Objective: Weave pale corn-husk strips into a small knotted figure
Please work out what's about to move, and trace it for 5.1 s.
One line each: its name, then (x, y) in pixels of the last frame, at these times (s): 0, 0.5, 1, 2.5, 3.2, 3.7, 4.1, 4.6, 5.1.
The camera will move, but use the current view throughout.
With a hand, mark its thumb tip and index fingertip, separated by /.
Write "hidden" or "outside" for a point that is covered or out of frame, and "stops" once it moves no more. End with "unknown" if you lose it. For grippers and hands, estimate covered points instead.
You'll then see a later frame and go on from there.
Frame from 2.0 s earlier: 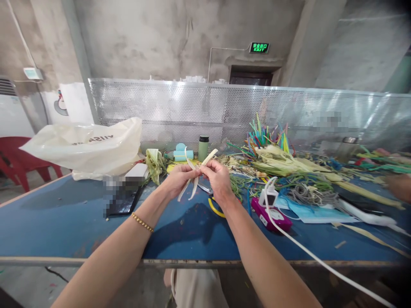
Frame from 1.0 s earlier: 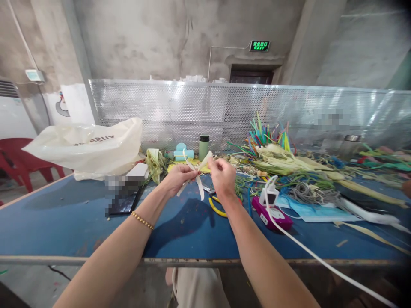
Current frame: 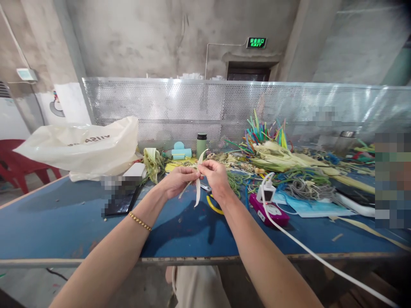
pale corn-husk strip knot: (197, 173) (199, 170) (193, 167) (191, 163) (194, 167) stops
left hand: (203, 175)/(200, 179) (197, 165)/(201, 175) (195, 167)/(194, 169) (194, 163)/(191, 168) (198, 169)/(191, 177) (196, 170)/(192, 176) (195, 168)/(193, 175) (199, 172)/(196, 177) (197, 173)/(196, 178)
right hand: (196, 164)/(200, 168) (200, 163)/(202, 165) (204, 159)/(204, 165) (200, 161)/(202, 172) (198, 168)/(197, 170) stops

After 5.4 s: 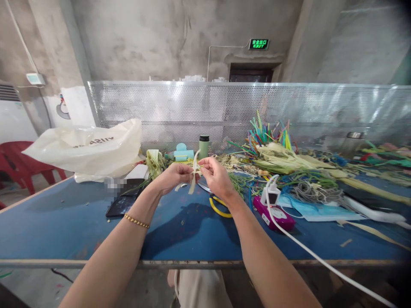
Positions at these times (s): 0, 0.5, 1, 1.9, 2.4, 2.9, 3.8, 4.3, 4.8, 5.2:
left hand: (200, 177)/(199, 179) (199, 173)/(196, 181) (194, 174)/(197, 179) (201, 172)/(199, 174) (200, 173)/(198, 175) (199, 172)/(197, 174) (201, 168)/(201, 171) (199, 168)/(197, 175) (199, 169)/(199, 171) (203, 174)/(202, 179)
right hand: (202, 169)/(199, 165) (200, 171)/(199, 170) (199, 176)/(198, 177) (201, 168)/(196, 172) (201, 169)/(198, 171) (198, 170)/(196, 172) (198, 172)/(195, 175) (195, 175)/(192, 178) (206, 160)/(206, 170) (199, 164)/(204, 168)

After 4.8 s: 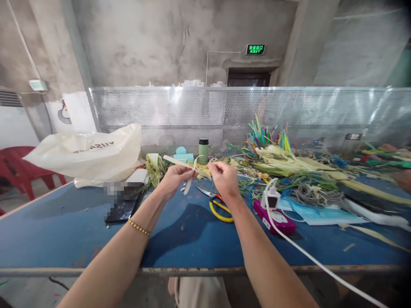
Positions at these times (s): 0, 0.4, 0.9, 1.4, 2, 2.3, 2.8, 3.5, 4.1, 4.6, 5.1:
pale corn-husk strip knot: (195, 169) (198, 173) (198, 174) (198, 175) (198, 178) (199, 178) (199, 178) (198, 174) (197, 174) (197, 173) (194, 172)
left hand: (197, 173)/(197, 175) (201, 178)/(201, 183) (204, 177)/(202, 183) (204, 176)/(202, 183) (203, 183)/(201, 189) (200, 186)/(203, 186) (202, 183)/(201, 186) (198, 175)/(198, 175) (199, 172)/(196, 182) (199, 178)/(198, 180) (196, 172)/(196, 174)
right hand: (204, 164)/(204, 174) (197, 169)/(202, 172) (199, 166)/(204, 176) (199, 167)/(204, 176) (198, 175)/(198, 177) (198, 174)/(199, 176) (201, 171)/(203, 173) (201, 171)/(202, 178) (199, 172)/(198, 178) (201, 172)/(201, 178) (206, 166)/(203, 170)

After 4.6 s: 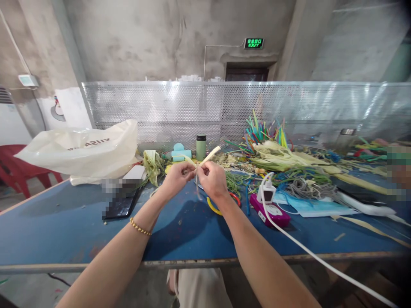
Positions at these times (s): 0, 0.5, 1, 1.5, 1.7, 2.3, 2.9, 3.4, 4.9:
left hand: (198, 173)/(196, 175) (195, 167)/(195, 169) (197, 176)/(197, 176) (199, 177)/(198, 177) (201, 177)/(199, 177) (198, 171)/(196, 173) (195, 171)/(195, 171) (195, 167)/(193, 168) (185, 154)/(195, 157)
right hand: (199, 167)/(200, 173) (204, 162)/(202, 166) (198, 166)/(199, 169) (205, 163)/(206, 165) (205, 162)/(206, 164) (196, 168)/(195, 171) (195, 170)/(191, 170) (203, 170)/(188, 168) (199, 166)/(199, 170)

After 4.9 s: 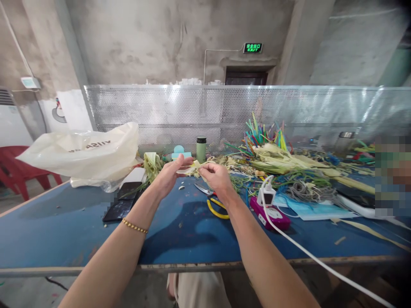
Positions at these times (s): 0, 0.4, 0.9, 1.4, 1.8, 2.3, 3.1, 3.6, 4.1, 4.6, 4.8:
left hand: (186, 157)/(195, 160) (198, 173)/(199, 177) (195, 171)/(195, 172) (191, 171)/(190, 168) (195, 171)/(196, 169) (199, 171)/(198, 171) (192, 169)/(188, 173) (192, 169)/(188, 173) (197, 171)/(195, 175) (198, 173)/(196, 175) (194, 172)/(193, 173)
right hand: (199, 169)/(199, 172) (197, 174)/(197, 179) (199, 170)/(200, 171) (188, 177)/(188, 180) (198, 169)/(199, 173) (198, 169)/(200, 172) (195, 173)/(194, 173) (190, 174)/(187, 175) (196, 169)/(198, 173) (198, 167)/(199, 173) (203, 165)/(206, 160)

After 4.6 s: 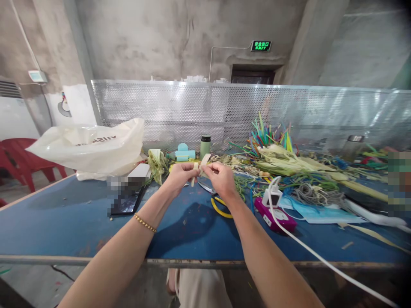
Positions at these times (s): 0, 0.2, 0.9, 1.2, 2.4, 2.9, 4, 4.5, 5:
pale corn-husk strip knot: (198, 169) (196, 167) (197, 167) (196, 167) (199, 171) (199, 171) (199, 171) (204, 178) (205, 179)
left hand: (204, 171)/(202, 173) (200, 170)/(198, 172) (199, 172)/(197, 173) (198, 172)/(197, 173) (203, 175)/(198, 172) (204, 174)/(199, 171) (207, 174)/(201, 175) (208, 183)/(202, 181) (210, 190)/(200, 190)
right hand: (203, 166)/(204, 172) (208, 163)/(211, 159) (208, 165)/(207, 168) (206, 164)/(207, 170) (203, 170)/(200, 173) (204, 171)/(200, 172) (202, 170)/(202, 170) (202, 173)/(203, 174) (203, 169)/(205, 170)

